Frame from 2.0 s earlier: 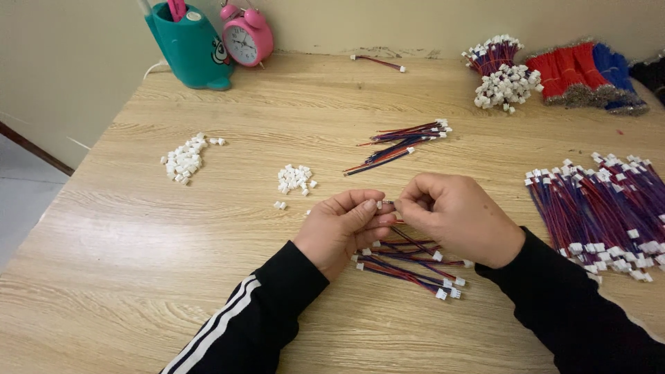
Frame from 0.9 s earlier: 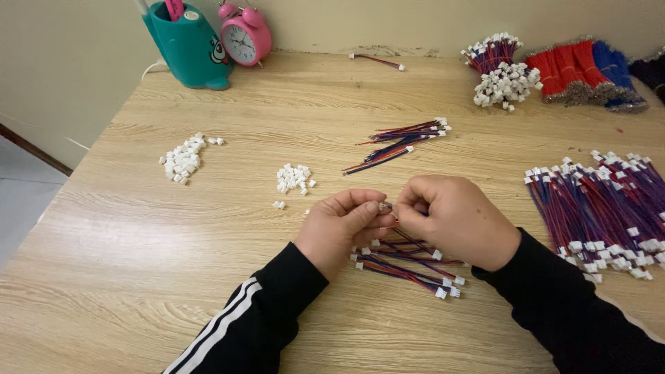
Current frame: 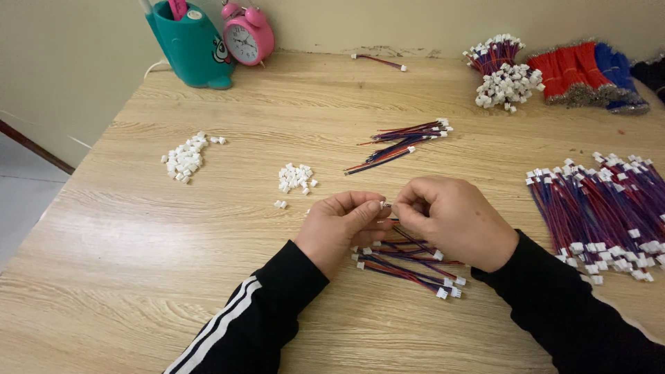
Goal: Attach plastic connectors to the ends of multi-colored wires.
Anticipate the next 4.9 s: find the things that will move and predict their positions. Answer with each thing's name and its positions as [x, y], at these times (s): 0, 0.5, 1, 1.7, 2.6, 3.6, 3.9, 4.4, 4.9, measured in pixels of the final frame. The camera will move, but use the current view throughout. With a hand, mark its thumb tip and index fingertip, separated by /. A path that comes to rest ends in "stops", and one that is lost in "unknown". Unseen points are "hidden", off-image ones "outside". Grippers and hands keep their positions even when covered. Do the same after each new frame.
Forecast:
red and blue wire set: [380, 162] [380, 162] [380, 162] [380, 162] [380, 162] [380, 162] [380, 162] [389, 159] [400, 171]
left hand: [378, 203]/[383, 200] [379, 205]/[383, 205] [380, 205]/[384, 204] [376, 199]/[381, 199] [371, 199]/[372, 187] [376, 200]/[377, 189] [376, 198]/[379, 190] [377, 193]/[377, 175] [379, 195]/[378, 171]
right hand: [396, 209]/[401, 213] [395, 206]/[397, 209] [393, 206]/[396, 210] [393, 200]/[388, 201] [394, 204]/[398, 205] [386, 202]/[392, 209] [422, 172]/[425, 172] [418, 155]/[414, 147] [421, 172]/[422, 166]

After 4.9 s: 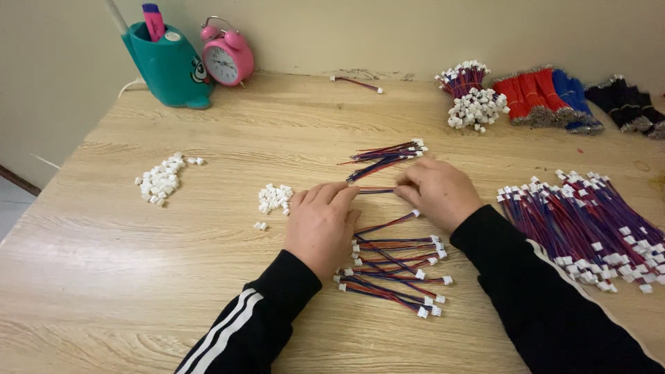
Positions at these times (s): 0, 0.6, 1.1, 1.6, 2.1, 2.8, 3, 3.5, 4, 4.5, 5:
red and blue wire set: [378, 190] [393, 211] [392, 199] [377, 211] [382, 211] [384, 226] [395, 223] [390, 228] stops
white plastic connector: [289, 234] [289, 234] [289, 234] [289, 234] [289, 234] [289, 234] [289, 234] [288, 235] [324, 229] [364, 230] [363, 231]
left hand: [358, 214]/[357, 191] [388, 214]/[392, 210] [351, 207]/[353, 220] [368, 215]/[369, 227] [363, 210]/[365, 207] [359, 227]/[362, 233] [289, 212]/[284, 202] [286, 232]/[284, 225] [324, 226]/[322, 227] [356, 227]/[367, 222] [357, 229]/[366, 224]
right hand: [398, 191]/[399, 184] [398, 211]/[393, 209] [437, 193]/[427, 188] [377, 219]/[380, 215] [387, 209]/[385, 214] [380, 227]/[380, 231] [385, 220]/[388, 231] [378, 229]/[381, 239] [378, 237]/[381, 244] [384, 232]/[390, 239] [384, 235]/[390, 240]

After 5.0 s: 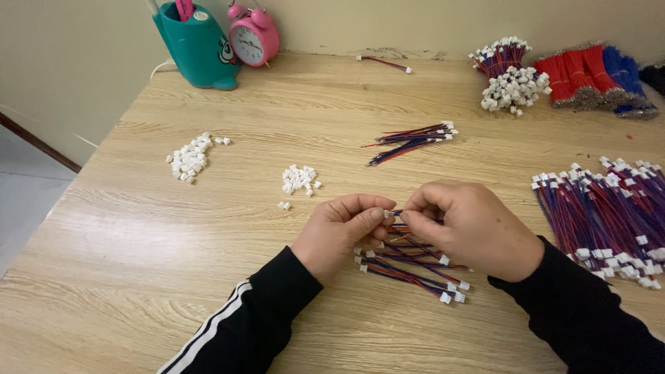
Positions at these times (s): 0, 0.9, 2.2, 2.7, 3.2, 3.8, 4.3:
red and blue wire set: [418, 215] [421, 220] [420, 219] [419, 218] [418, 217] [415, 214] [423, 192]
white plastic connector: [387, 214] [390, 219] [393, 218] [392, 215] [390, 214] [385, 209] [397, 191]
left hand: [380, 212]/[390, 207] [384, 216]/[393, 209] [388, 217]/[390, 209] [387, 214]/[388, 204] [385, 214]/[388, 211] [381, 205]/[383, 206] [394, 196]/[398, 195]
right hand: [408, 217]/[415, 223] [406, 224]/[411, 226] [404, 224]/[412, 228] [406, 221]/[410, 226] [406, 222]/[407, 226] [404, 217]/[405, 223] [409, 190]/[408, 196]

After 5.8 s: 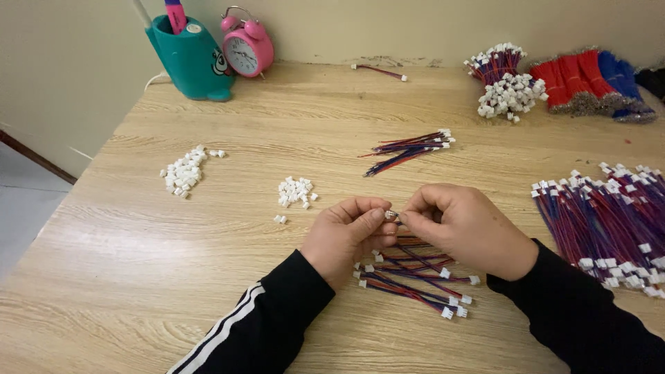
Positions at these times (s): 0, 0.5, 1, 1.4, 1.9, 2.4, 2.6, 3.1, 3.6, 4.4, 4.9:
red and blue wire set: hidden hidden hidden hidden hidden hidden hidden hidden [409, 158] [405, 163] [398, 168]
left hand: [382, 211]/[388, 207] [384, 214]/[390, 209] [389, 220]/[388, 205] [382, 212]/[383, 199] [378, 212]/[381, 200] [379, 214]/[382, 201] [379, 215]/[383, 201] [381, 216]/[383, 202] [388, 223]/[394, 220] [381, 222]/[389, 218] [383, 222]/[390, 216]
right hand: [405, 217]/[408, 224] [406, 222]/[412, 225] [400, 218]/[406, 227] [399, 212]/[394, 217] [405, 218]/[412, 219] [406, 219]/[416, 219] [406, 220]/[417, 224] [398, 220]/[410, 222] [449, 158]/[447, 157] [445, 159]/[446, 151] [442, 163]/[439, 158]

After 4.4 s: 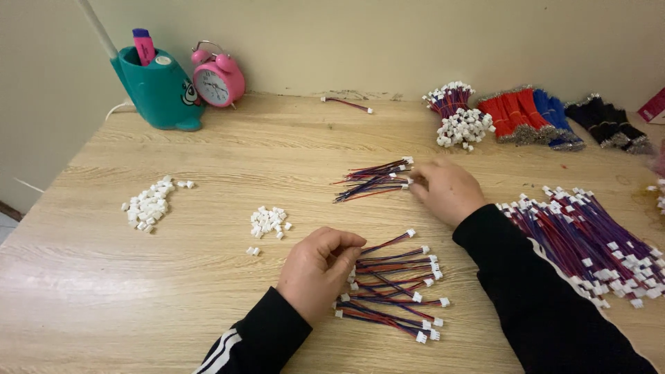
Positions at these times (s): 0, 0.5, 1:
left hand: [355, 249]/[363, 245] [356, 249]/[363, 243] [362, 238]/[352, 207]
right hand: [411, 186]/[412, 178] [408, 189]/[406, 185] [409, 207]/[403, 200]

